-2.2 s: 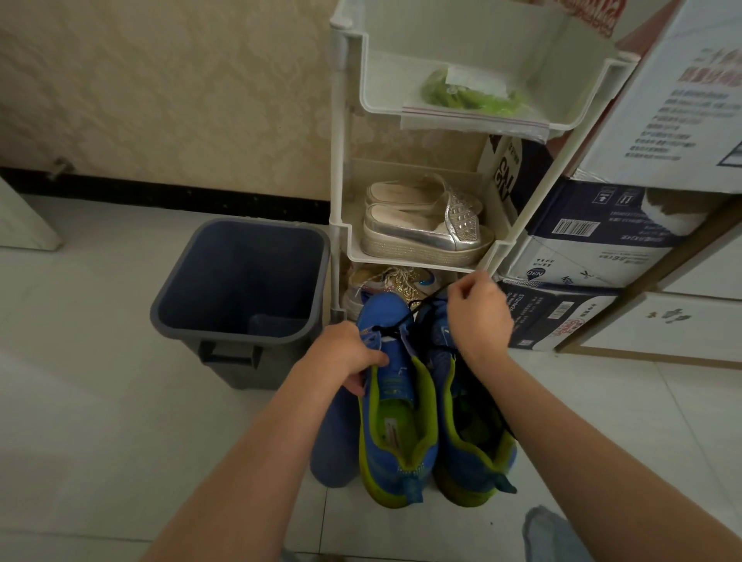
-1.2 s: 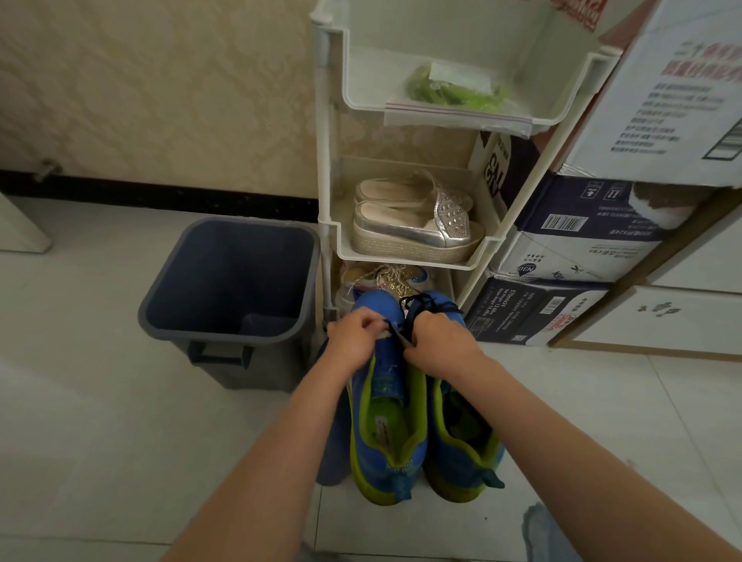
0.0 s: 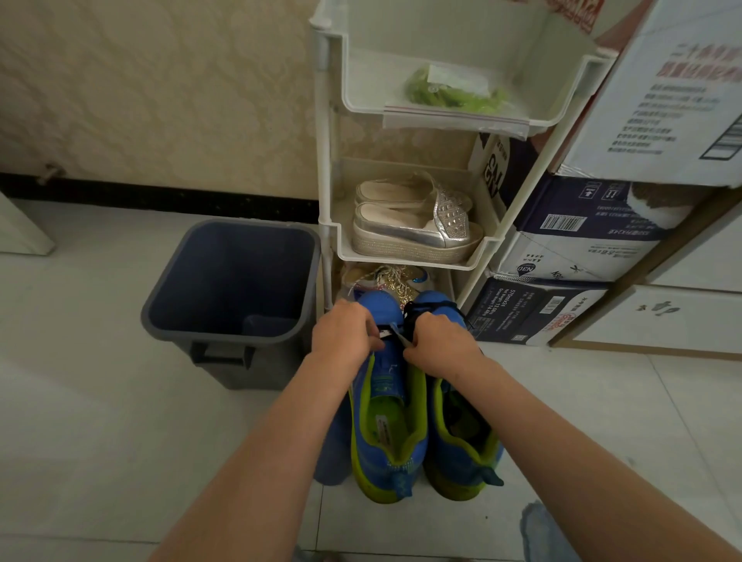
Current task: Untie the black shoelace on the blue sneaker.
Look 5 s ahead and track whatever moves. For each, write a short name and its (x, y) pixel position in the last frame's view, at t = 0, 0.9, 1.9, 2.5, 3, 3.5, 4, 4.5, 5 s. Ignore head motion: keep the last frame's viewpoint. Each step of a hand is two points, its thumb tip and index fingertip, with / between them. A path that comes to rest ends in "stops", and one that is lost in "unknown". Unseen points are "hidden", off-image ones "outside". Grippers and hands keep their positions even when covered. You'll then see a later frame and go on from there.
black shoelace: (408, 315) (404, 317) (370, 307) (373, 327) (376, 333) (399, 314) (377, 331) (411, 310) (363, 329)
left hand: (380, 338)/(373, 332) (386, 338)/(362, 326) (317, 252)/(326, 251) (361, 286)/(351, 289) (385, 347)/(355, 355) (371, 362)/(355, 364) (372, 362)/(358, 360) (380, 370)/(357, 372) (385, 366)/(363, 365)
right hand: (409, 348)/(423, 349) (409, 348)/(421, 345) (407, 346)/(422, 343) (373, 327)/(368, 314) (381, 325)/(380, 319) (416, 289)/(416, 287) (376, 322)/(373, 312) (451, 286)/(452, 276) (377, 317)/(376, 313)

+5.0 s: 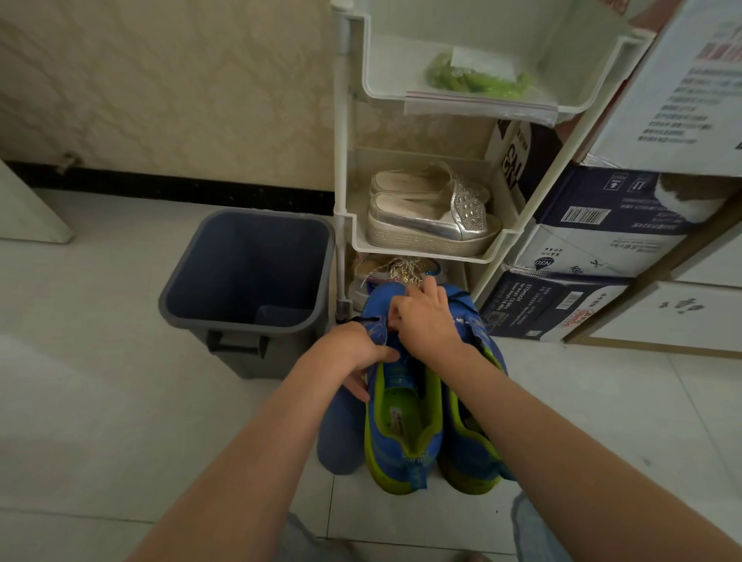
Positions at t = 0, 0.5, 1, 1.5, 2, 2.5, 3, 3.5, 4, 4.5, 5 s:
black shoelace: (378, 321) (401, 312) (370, 316) (407, 299) (375, 317) (395, 301) (393, 321) (418, 302) (402, 314) (392, 284) (415, 297)
left hand: (400, 359)/(377, 357) (398, 358)/(375, 357) (400, 358)/(378, 357) (400, 359)/(376, 359) (397, 357)/(374, 352) (399, 358)/(373, 358) (400, 357)/(374, 350) (397, 357)/(368, 357) (397, 357)/(370, 356) (399, 319)/(381, 305) (394, 257)/(403, 262)
right hand: (392, 310)/(391, 305) (413, 279)/(417, 250) (394, 316)/(394, 297) (443, 270)/(445, 262) (395, 312)/(394, 303) (413, 286)/(410, 269) (391, 314)/(390, 309) (425, 290)/(412, 285) (404, 305)/(406, 306) (387, 248)/(384, 255) (424, 307)/(430, 309)

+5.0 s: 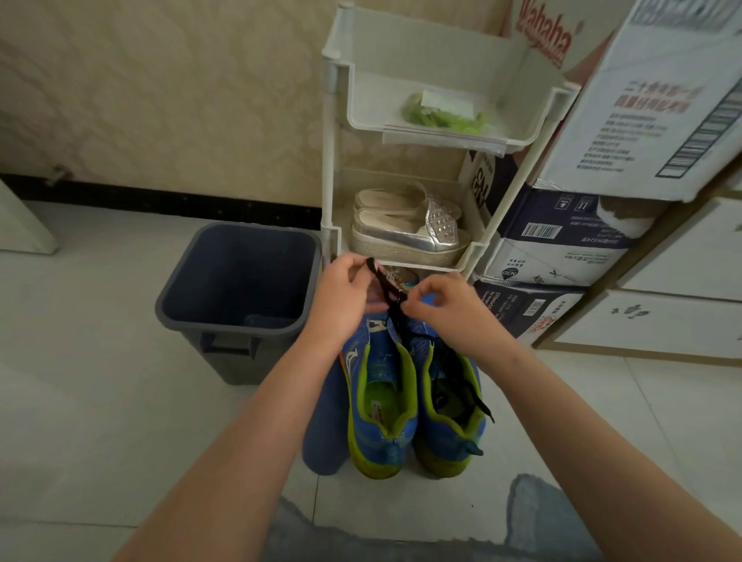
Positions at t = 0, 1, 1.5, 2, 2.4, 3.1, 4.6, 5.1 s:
black shoelace: (392, 297) (419, 291) (419, 301) (395, 297) (428, 301) (428, 339) (425, 315) (438, 285)
left hand: (373, 262)/(381, 267) (383, 286)/(394, 297) (404, 285)/(417, 265) (360, 380)/(358, 369) (443, 352)/(428, 270) (417, 340)/(421, 334) (393, 314)/(412, 319) (467, 315)/(466, 294)
right hand: (399, 306)/(404, 306) (449, 272)/(448, 270) (408, 314)/(406, 324) (388, 293)/(376, 306) (420, 286)/(415, 300) (444, 352)/(438, 332) (436, 295)/(427, 306) (438, 252)/(409, 256)

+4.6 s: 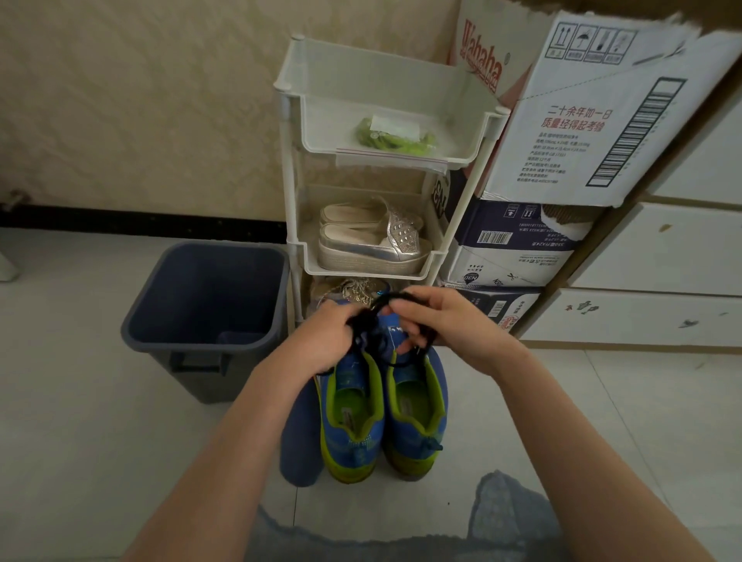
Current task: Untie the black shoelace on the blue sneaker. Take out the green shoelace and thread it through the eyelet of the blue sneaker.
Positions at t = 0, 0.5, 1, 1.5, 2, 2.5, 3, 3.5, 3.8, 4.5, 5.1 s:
black shoelace: (378, 322) (386, 295) (329, 273) (358, 274) (357, 288) (177, 224) (211, 279) (240, 324) hidden hidden hidden
green shoelaces: (394, 140) (394, 140) (394, 140) (394, 140) (394, 140) (394, 140) (394, 140) (394, 140) (384, 139) (371, 312) (379, 342)
clear zip bag: (393, 148) (393, 148) (393, 148) (393, 148) (393, 148) (393, 148) (393, 148) (393, 148) (381, 148) (369, 281) (377, 318)
left hand: (354, 323)/(373, 327) (419, 320)/(418, 301) (337, 247)/(346, 266) (361, 283)/(359, 280) (357, 310)/(327, 266) (189, 259)/(167, 234) (229, 292)/(228, 268) (361, 265)/(372, 254) (367, 253)/(377, 241) (374, 248)/(374, 246) (390, 283)/(388, 288)
right hand: (390, 303)/(383, 314) (390, 264)/(365, 268) (353, 355)/(344, 305) (366, 283)/(358, 272) (348, 288)/(341, 278) (206, 225)/(196, 207) (234, 294)/(226, 290) (386, 156)/(370, 141) (415, 175)/(406, 144) (388, 253)/(381, 250) (398, 293)/(390, 291)

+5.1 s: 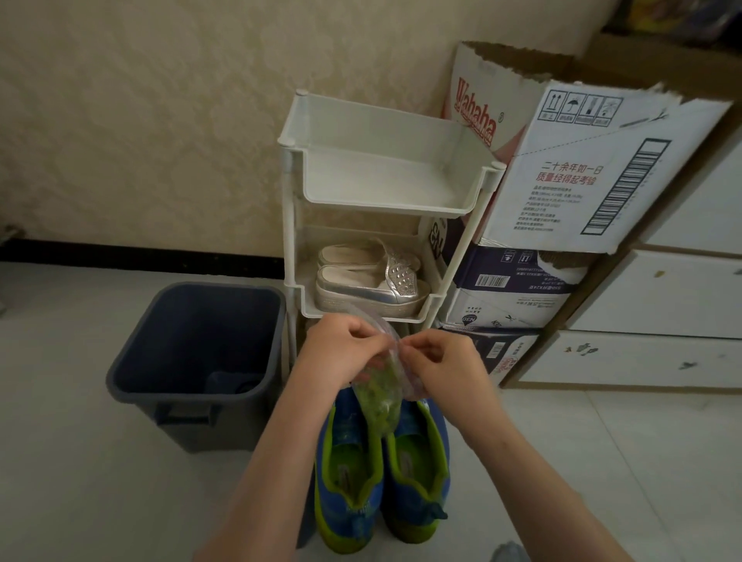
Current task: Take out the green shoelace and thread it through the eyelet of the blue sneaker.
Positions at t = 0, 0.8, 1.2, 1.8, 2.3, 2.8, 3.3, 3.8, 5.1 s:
green shoelaces: (379, 396) (378, 423) (386, 425) (390, 406) (388, 388) (365, 410) (363, 351) (347, 351) (336, 345)
clear zip bag: (378, 373) (384, 400) (388, 404) (389, 385) (396, 370) (373, 393) (382, 349) (371, 355) (204, 335)
left hand: (391, 336)/(389, 342) (397, 349)/(393, 358) (398, 350)/(392, 358) (390, 348)/(392, 355) (357, 337)/(366, 347) (398, 326)/(399, 343) (331, 314)/(340, 323) (337, 320)/(341, 322) (179, 356)/(187, 352)
right hand: (399, 347)/(391, 345) (407, 350)/(399, 356) (395, 363)/(402, 367) (383, 351)/(385, 350) (446, 336)/(446, 340) (383, 353)/(386, 352) (389, 339)/(386, 307) (360, 339)/(350, 318) (325, 334)/(325, 336)

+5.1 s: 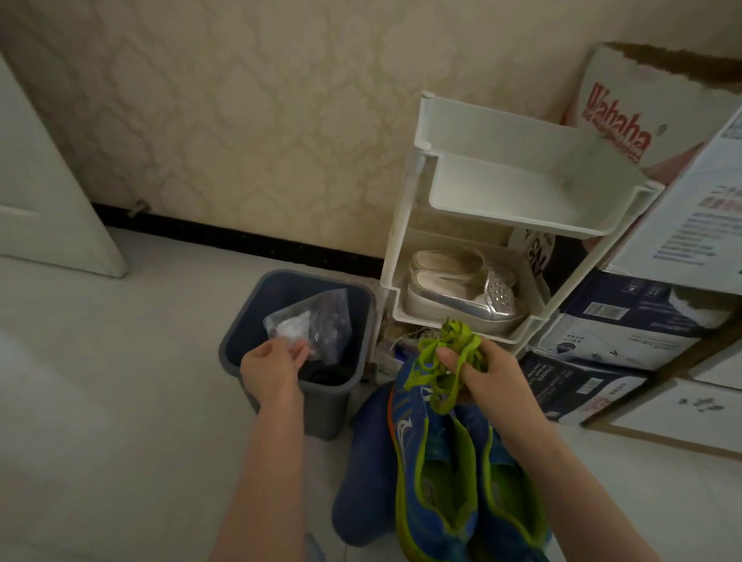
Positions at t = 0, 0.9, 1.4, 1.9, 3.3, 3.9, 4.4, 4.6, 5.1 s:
green shoelaces: (448, 359) (468, 396) (487, 403) (492, 402) (491, 403) (501, 384) (496, 418) (490, 420) (495, 394)
left hand: (289, 343)/(294, 339) (460, 377)/(450, 370) (455, 372)/(460, 376) (432, 349)/(441, 374) (486, 344)/(472, 364) (423, 297)/(423, 320) (449, 280)/(454, 309) (484, 285)/(485, 319) (473, 296)/(465, 317)
right hand: (439, 347)/(438, 348) (475, 387)/(477, 378) (514, 386)/(501, 389) (538, 382)/(523, 392) (526, 375)/(506, 376) (583, 359)/(553, 377) (523, 405)/(528, 440) (511, 397)/(509, 401) (567, 319)/(545, 326)

